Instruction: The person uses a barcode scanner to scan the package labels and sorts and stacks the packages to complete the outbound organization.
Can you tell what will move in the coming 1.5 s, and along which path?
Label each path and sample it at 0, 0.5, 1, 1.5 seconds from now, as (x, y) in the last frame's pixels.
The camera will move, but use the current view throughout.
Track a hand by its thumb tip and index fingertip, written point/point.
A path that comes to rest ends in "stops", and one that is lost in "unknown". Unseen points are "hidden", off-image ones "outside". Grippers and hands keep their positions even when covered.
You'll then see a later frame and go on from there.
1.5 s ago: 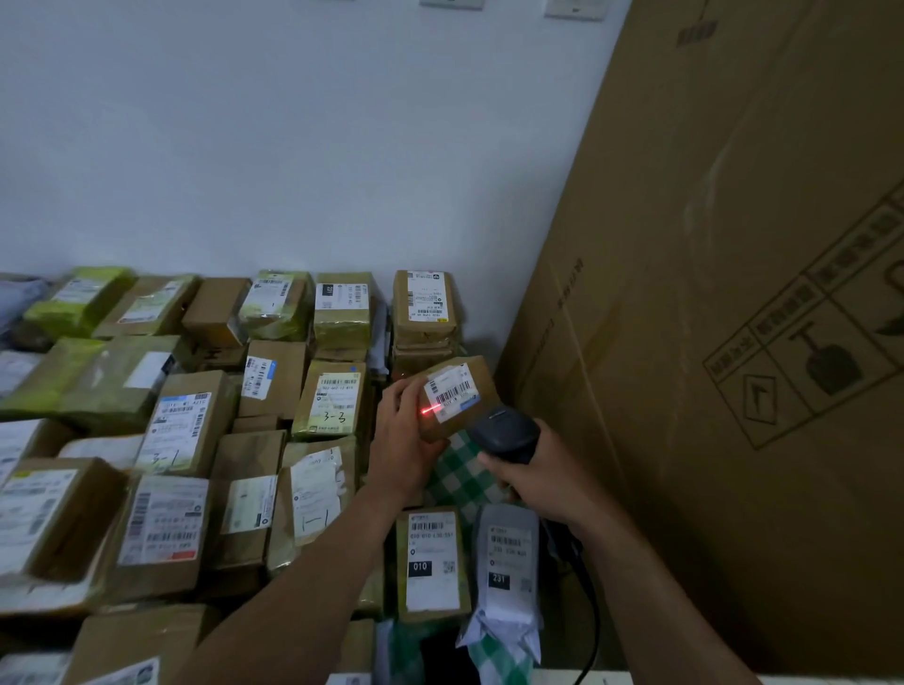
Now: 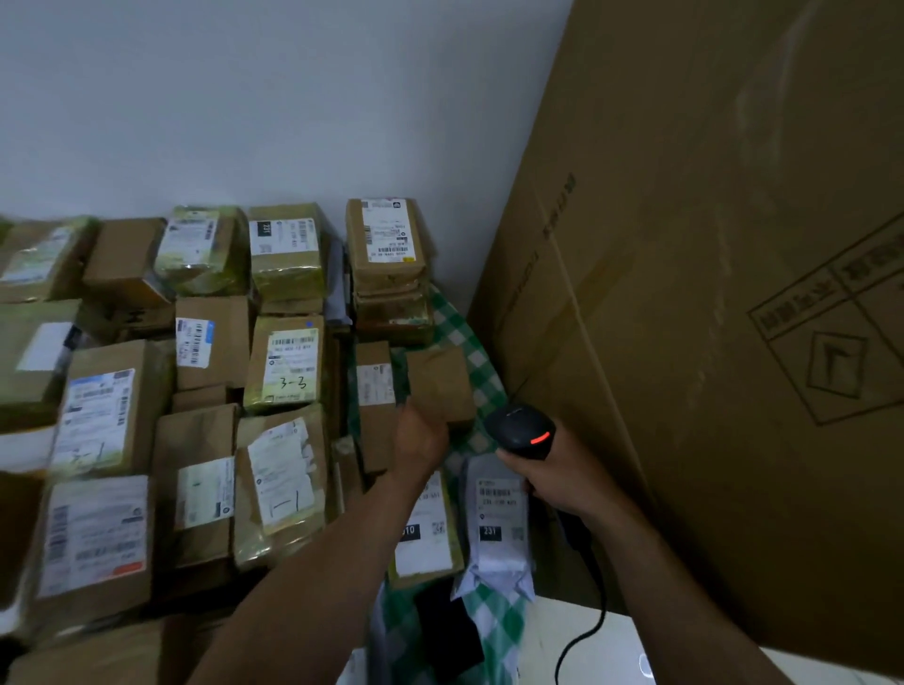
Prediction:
black barcode scanner: (523, 435) (492, 507) (482, 479) (469, 584)
black smartphone: (448, 630) (448, 630) (448, 630) (453, 651)
left hand: (437, 414)/(429, 403) (444, 578)/(423, 478) (421, 556)/(400, 498) (450, 675)/(440, 651)
right hand: (496, 456)/(511, 431) (464, 522)/(481, 501) (459, 502)/(485, 465) (464, 631)/(470, 596)

